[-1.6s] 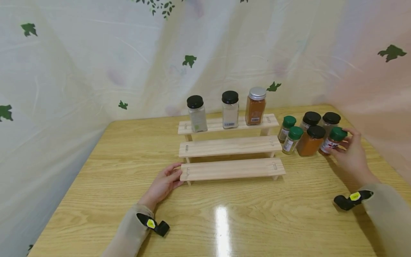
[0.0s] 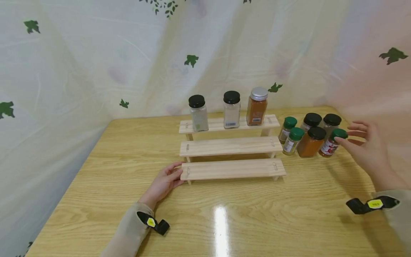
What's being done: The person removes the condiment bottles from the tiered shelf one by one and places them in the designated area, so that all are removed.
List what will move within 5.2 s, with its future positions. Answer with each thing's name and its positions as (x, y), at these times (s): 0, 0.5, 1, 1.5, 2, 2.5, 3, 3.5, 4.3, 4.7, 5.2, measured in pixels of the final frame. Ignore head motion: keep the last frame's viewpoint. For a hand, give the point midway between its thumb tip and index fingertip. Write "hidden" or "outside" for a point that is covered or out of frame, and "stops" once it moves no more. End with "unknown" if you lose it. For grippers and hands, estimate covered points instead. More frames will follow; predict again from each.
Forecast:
silver-lidded jar of orange spice: (257, 107) (257, 107) (257, 107) (257, 107) (257, 107) (257, 107) (257, 107) (257, 108) (257, 109) (261, 115) (269, 126)
right hand: (344, 129) (318, 129) (292, 126) (276, 116) (264, 109) (259, 106) (258, 105) (258, 104) (258, 107) (263, 113) (271, 126)

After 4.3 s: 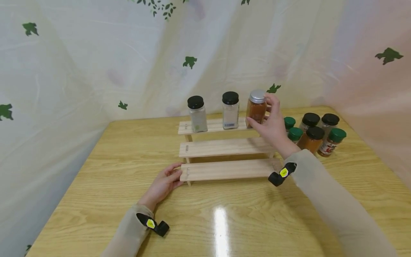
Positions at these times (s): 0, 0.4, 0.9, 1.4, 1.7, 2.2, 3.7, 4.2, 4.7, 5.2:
silver-lidded jar of orange spice: (256, 109) (260, 115) (269, 126) (284, 141) (293, 151) (305, 158) stops
right hand: (257, 107) (262, 113) (270, 125) (283, 142) (293, 152) (304, 157) (302, 156) (304, 153) (306, 143) (281, 134)

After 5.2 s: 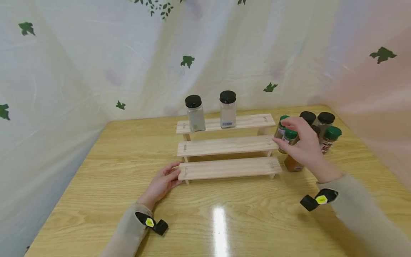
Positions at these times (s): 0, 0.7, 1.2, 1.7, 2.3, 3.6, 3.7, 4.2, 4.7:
black-lidded jar of cream-white powder: (227, 110) (227, 110) (228, 109) (228, 109) (228, 112) (249, 127) (252, 128) (278, 132) (323, 125)
right hand: (277, 132) (236, 109) (225, 107) (225, 106) (226, 110) (250, 127) (253, 128) (283, 132) (329, 126)

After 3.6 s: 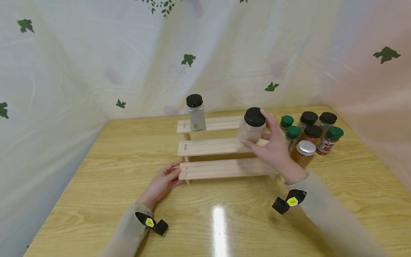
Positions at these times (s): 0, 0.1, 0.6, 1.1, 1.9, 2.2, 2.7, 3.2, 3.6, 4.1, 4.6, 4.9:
black-lidded jar of cream-white powder: (251, 127) (254, 129) (281, 133) (326, 127) (332, 146) (323, 153) (322, 155) stops
right hand: (251, 127) (254, 128) (285, 133) (331, 127) (334, 143) (325, 149) (323, 152) (320, 152) (325, 149) (331, 137) (304, 133) (275, 128)

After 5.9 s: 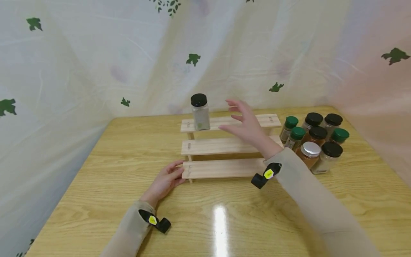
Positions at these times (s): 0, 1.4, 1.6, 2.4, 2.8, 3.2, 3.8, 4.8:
black-lidded jar of grey-white powder: (200, 112) (200, 112) (200, 112) (201, 114) (207, 119) (215, 128) (233, 143) (319, 152)
right hand: (223, 113) (200, 111) (200, 111) (200, 113) (206, 119) (215, 128) (235, 144) (326, 154)

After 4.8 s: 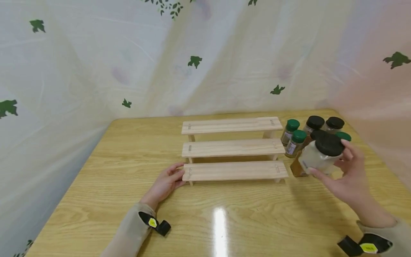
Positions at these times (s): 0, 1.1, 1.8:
black-lidded jar of grey-white powder: (320, 156) (353, 163) hidden
right hand: (328, 158) (358, 159) unknown

